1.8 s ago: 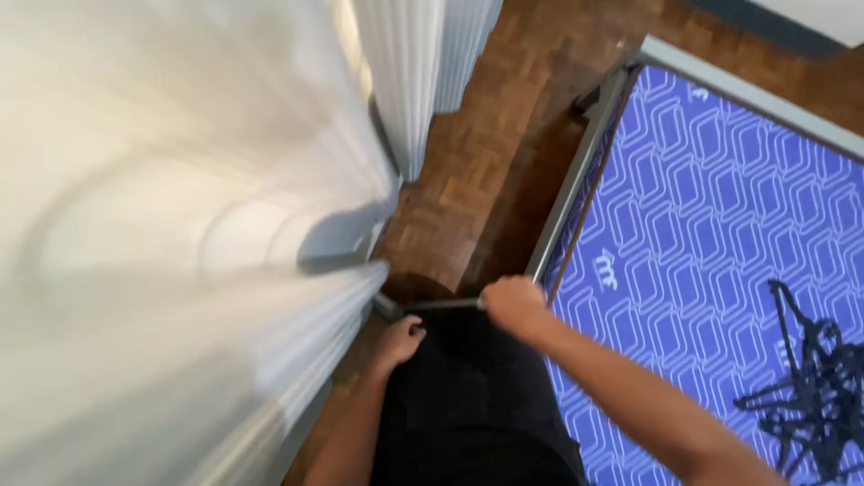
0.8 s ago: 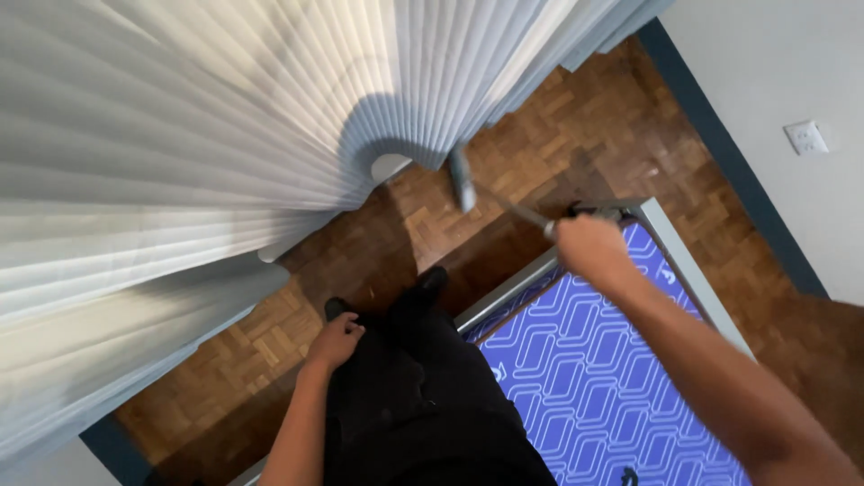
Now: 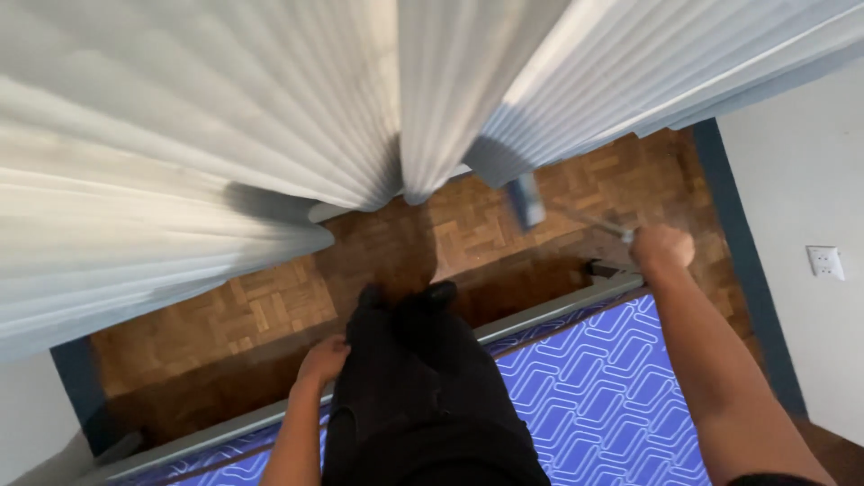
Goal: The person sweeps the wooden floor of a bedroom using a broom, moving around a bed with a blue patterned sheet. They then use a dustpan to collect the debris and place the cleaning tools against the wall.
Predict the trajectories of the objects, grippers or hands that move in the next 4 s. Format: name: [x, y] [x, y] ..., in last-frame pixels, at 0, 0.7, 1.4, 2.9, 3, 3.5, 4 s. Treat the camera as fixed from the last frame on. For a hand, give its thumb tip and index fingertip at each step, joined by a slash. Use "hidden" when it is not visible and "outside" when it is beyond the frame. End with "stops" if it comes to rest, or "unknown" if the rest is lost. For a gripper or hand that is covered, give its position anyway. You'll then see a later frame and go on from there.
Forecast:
broom with metal handle: [574, 215] [497, 281] [741, 180] outside outside outside [734, 238]
left hand: [350, 346]/[342, 339] [403, 297]/[402, 286] [543, 242]/[530, 232] outside/[862, 205] outside/[856, 218] [832, 267]/[803, 264] [815, 303]/[788, 300]
right hand: [644, 242]/[650, 252] [574, 331]/[570, 330] [797, 223]/[794, 234] outside outside outside [829, 214]/[799, 209]

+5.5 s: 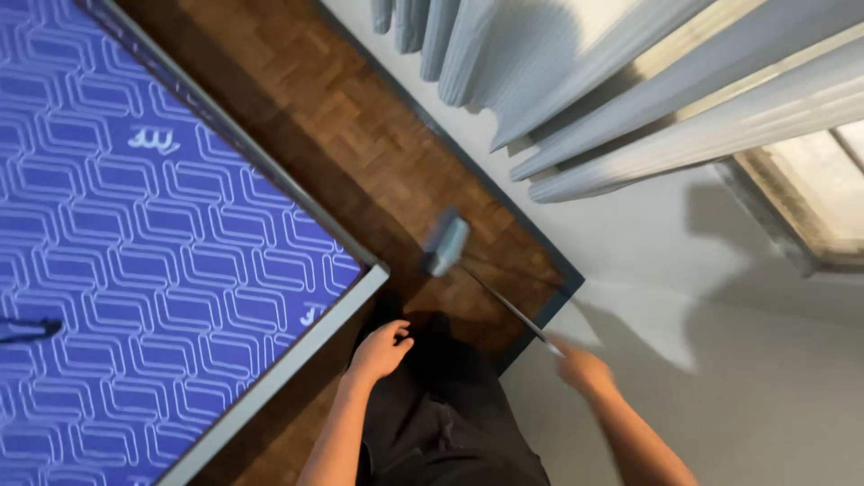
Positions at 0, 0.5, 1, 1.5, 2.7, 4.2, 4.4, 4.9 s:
broom with metal handle: [497, 296] [504, 257] [399, 154] [526, 218] [403, 97] outside outside outside
left hand: [410, 339]/[406, 325] [385, 290]/[384, 275] [394, 251]/[387, 240] [417, 189]/[412, 181] [235, 15]/[241, 14] outside outside outside
right hand: [562, 356]/[552, 340] [579, 301]/[568, 289] [465, 204]/[455, 190] [597, 252]/[588, 245] [449, 93]/[458, 105] outside outside outside

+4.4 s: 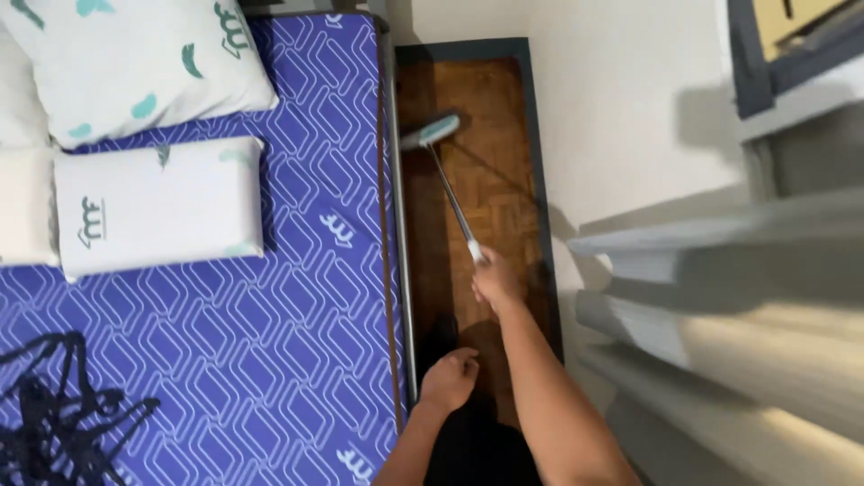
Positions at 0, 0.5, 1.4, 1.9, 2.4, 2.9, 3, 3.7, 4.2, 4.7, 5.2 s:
broom with metal handle: [450, 190] [472, 258] outside outside outside outside outside outside outside outside outside
left hand: [471, 370]/[474, 359] [465, 365]/[468, 359] outside outside outside outside outside outside outside outside outside
right hand: [481, 268]/[477, 251] [503, 343]/[495, 335] outside outside outside outside outside outside outside outside outside

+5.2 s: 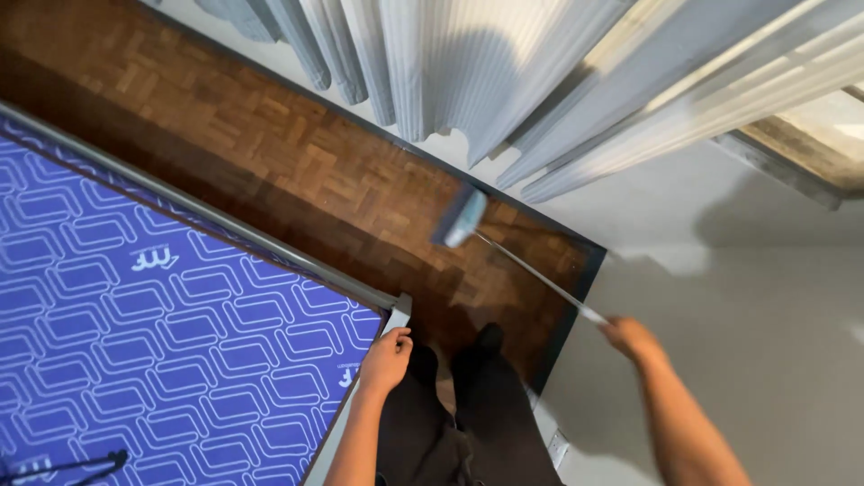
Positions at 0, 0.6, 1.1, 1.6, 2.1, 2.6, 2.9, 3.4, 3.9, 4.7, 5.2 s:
broom with metal handle: [527, 267] [525, 299] [507, 323] [654, 345] outside outside outside [610, 361] [517, 360] [624, 372] [642, 372]
left hand: [408, 343]/[410, 336] [414, 350]/[417, 340] [448, 398]/[446, 386] [497, 467]/[491, 451] outside outside outside outside [468, 479]/[464, 461] [483, 376]/[483, 359] [621, 420]/[633, 406]
right hand: [600, 325]/[604, 327] [601, 362]/[606, 359] [597, 367]/[595, 359] [739, 362]/[751, 367] outside outside outside/[564, 480] [706, 372]/[724, 367] [614, 383]/[609, 374] [662, 434]/[668, 442] outside

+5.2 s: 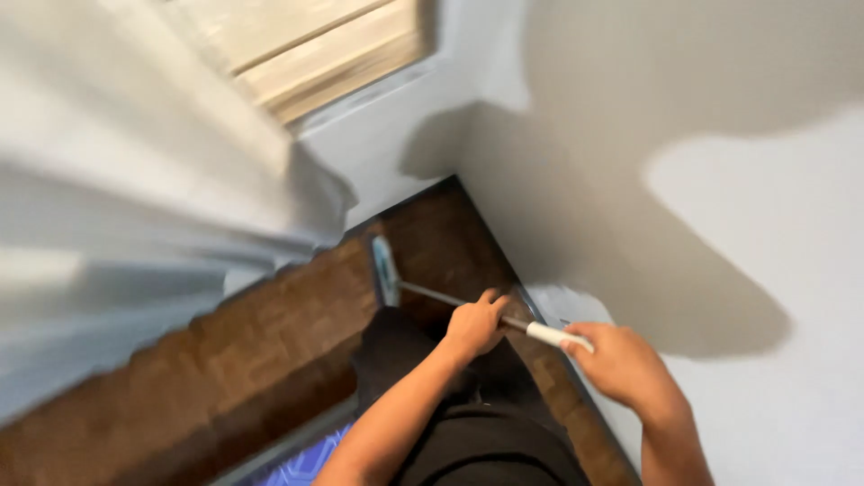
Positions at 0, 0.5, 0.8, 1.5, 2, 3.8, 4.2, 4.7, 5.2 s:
broom with metal handle: [454, 301] [462, 285] [470, 348] [463, 325] [507, 463] [551, 440] outside outside outside
left hand: [501, 328]/[498, 309] [437, 344]/[440, 339] [423, 355]/[451, 358] [459, 315]/[466, 306] [452, 267]/[454, 262] [595, 464]/[591, 454] outside outside outside
right hand: [572, 345]/[569, 336] [451, 363]/[454, 353] [425, 420]/[429, 416] [420, 328]/[418, 332] outside [520, 444]/[516, 445] outside outside outside

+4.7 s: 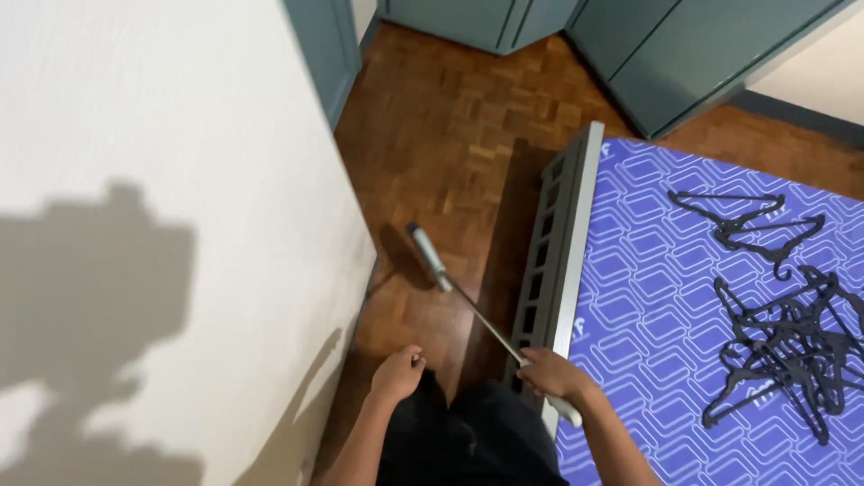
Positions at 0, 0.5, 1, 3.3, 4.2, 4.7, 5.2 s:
broom with metal handle: [483, 319] [550, 192] [553, 57] [488, 13] [438, 115] [403, 90] [378, 101]
left hand: [421, 361]/[418, 355] [487, 221]/[483, 220] [510, 97]/[504, 100] [454, 49]/[447, 56] [456, 131]/[449, 132] [432, 211]/[428, 213] [449, 167]/[441, 173]
right hand: [525, 373]/[524, 376] [582, 241]/[575, 246] [596, 93]/[582, 95] [543, 18]/[545, 34] [510, 97]/[496, 101] [435, 105]/[435, 109] [434, 88]/[426, 91]

